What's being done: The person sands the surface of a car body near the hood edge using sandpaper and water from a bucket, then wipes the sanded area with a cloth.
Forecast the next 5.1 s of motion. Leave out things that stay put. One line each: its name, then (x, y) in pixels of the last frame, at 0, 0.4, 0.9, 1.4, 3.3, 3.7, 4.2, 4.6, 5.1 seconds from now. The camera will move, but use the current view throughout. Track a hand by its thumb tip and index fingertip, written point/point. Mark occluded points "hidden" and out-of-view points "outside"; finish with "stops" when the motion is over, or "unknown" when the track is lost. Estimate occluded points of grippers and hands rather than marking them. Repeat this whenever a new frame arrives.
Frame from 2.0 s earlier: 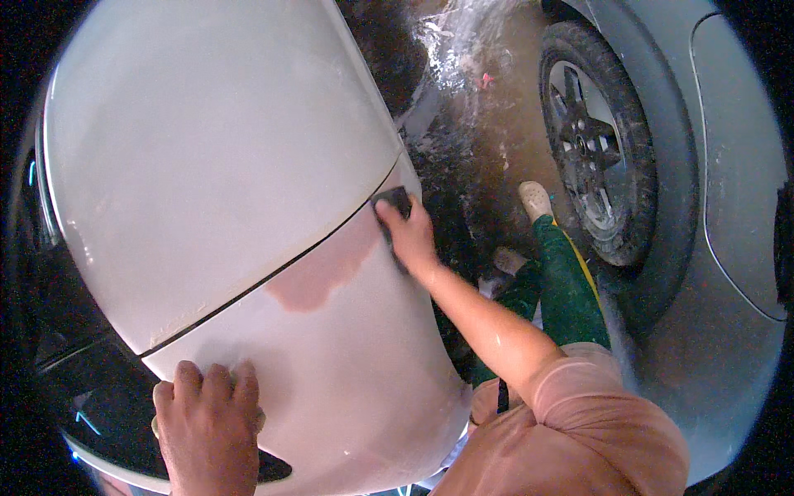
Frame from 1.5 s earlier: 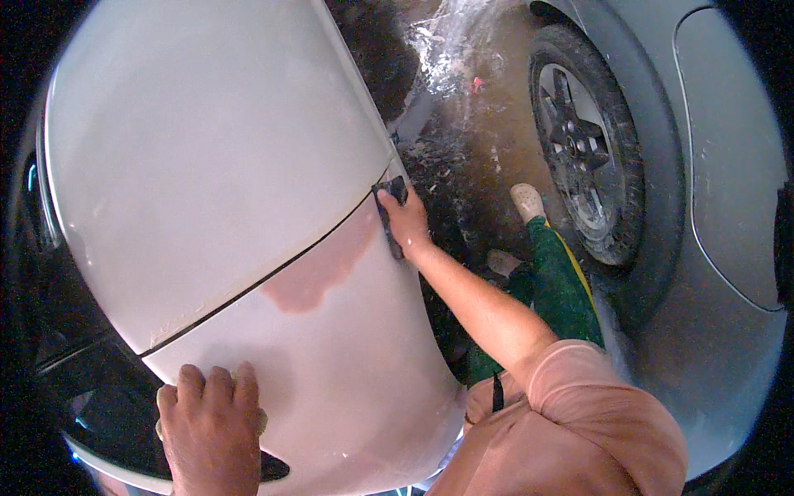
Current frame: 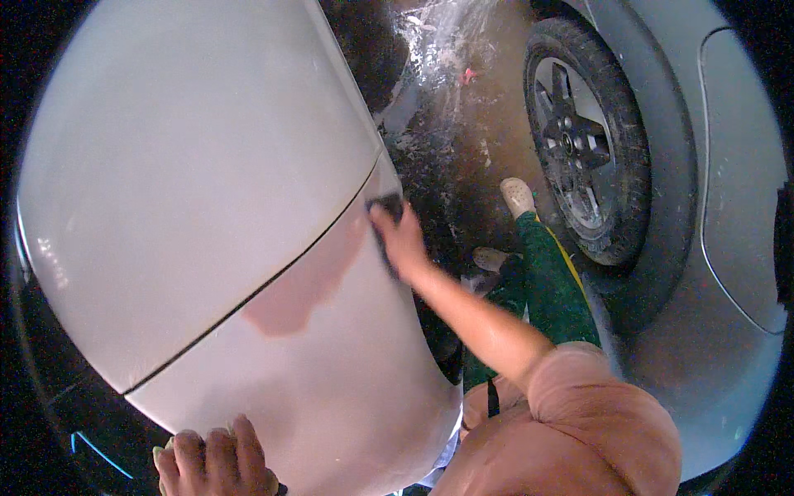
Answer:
yellow-green cloth: hidden (248, 450) (225, 440) (238, 455) outside outside outside (225, 470) outside
folded black sandpaper sheet: (386, 217) (386, 210) (370, 287) (365, 310) outside outside outside outside outside
left hand: (254, 461)/(239, 418) (239, 449)/(228, 434) (226, 445)/(215, 419) (230, 464)/(217, 443) outside outside outside outside/(117, 427) outside
right hand: (379, 212)/(387, 200) (372, 211)/(378, 202) (362, 286)/(370, 263) (347, 303)/(357, 272) (329, 299)/(330, 232) (338, 300)/(345, 224) (381, 352)/(392, 293) (464, 376)/(474, 336) outside/(653, 406)

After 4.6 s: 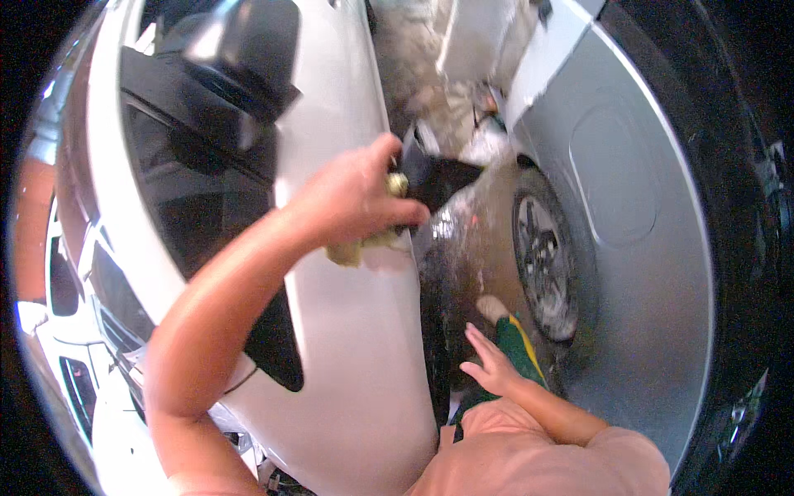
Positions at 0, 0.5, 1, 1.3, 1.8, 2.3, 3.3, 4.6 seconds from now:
yellow-green cloth: (366, 233) (439, 264) (415, 453) outside outside outside (569, 485) outside
folded black sandpaper sheet: (434, 176) (482, 200) (361, 416) (377, 485) outside outside hidden hidden
left hand: (416, 213)/(389, 162) (492, 238)/(448, 186) (402, 439)/(347, 412) (406, 495)/(356, 495) outside outside (560, 488)/(561, 484) outside
right hand: (462, 368)/(470, 331) (500, 243)/(505, 176) (414, 436)/(337, 409) (411, 487)/(357, 484) outside outside outside outside

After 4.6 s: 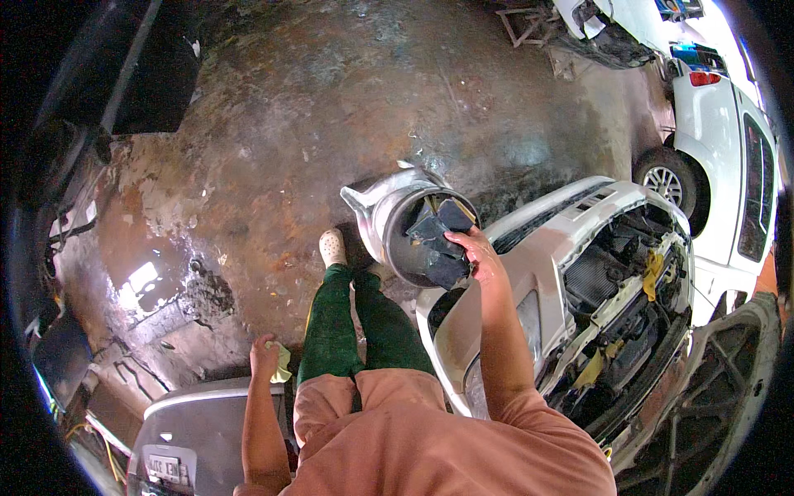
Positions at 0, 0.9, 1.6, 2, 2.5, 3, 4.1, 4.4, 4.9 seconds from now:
yellow-green cloth: (280, 362) (299, 382) (264, 319) (365, 280) (446, 419) (419, 480) (484, 492) (497, 493) outside
black sandpaper with yellow sanding block: (442, 228) (425, 241) (482, 244) (479, 305) (483, 417) (438, 492) (444, 481) (479, 476) (502, 481)
left hand: (273, 347)/(271, 337) (293, 367)/(289, 359) (265, 300)/(263, 285) (410, 288)/(410, 250) (475, 422)/(464, 415) (439, 483)/(432, 478) (482, 495)/(483, 494) outside/(496, 492) outside
right hand: (449, 233)/(448, 222) (437, 230)/(437, 227) (496, 253)/(501, 240) (483, 313)/(491, 302) (471, 440)/(472, 430) outside/(426, 493) (447, 480)/(443, 480) (481, 476)/(480, 474) (506, 479)/(501, 483)

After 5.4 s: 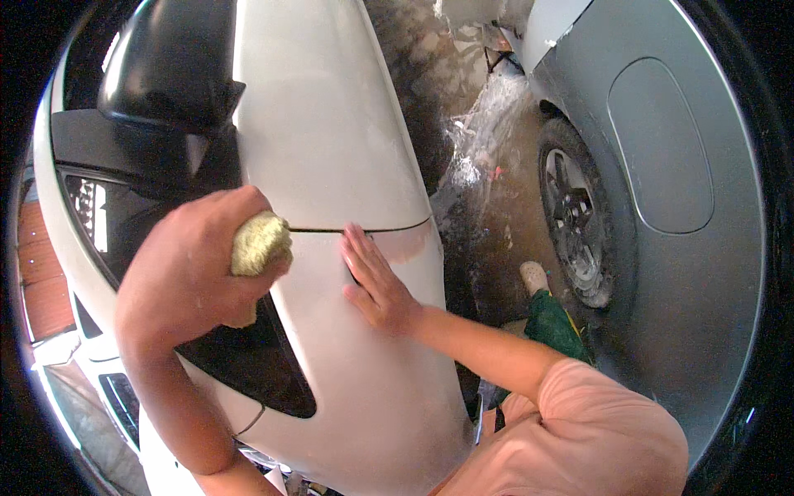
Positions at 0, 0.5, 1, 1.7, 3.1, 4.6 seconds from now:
yellow-green cloth: (259, 248) (263, 247) (267, 250) (266, 266) hidden hidden
black sandpaper with yellow sanding block: (354, 270) (357, 266) (361, 261) (386, 288) hidden hidden
left hand: (272, 272)/(254, 238) (277, 271)/(262, 234) (284, 270)/(271, 236) (277, 284)/(268, 250) (279, 308)/(280, 281) (298, 315)/(309, 270)
right hand: (347, 294)/(347, 243) (367, 283)/(366, 241) (352, 295)/(350, 251) (379, 302)/(391, 262) (433, 228)/(432, 226) (432, 250)/(438, 248)

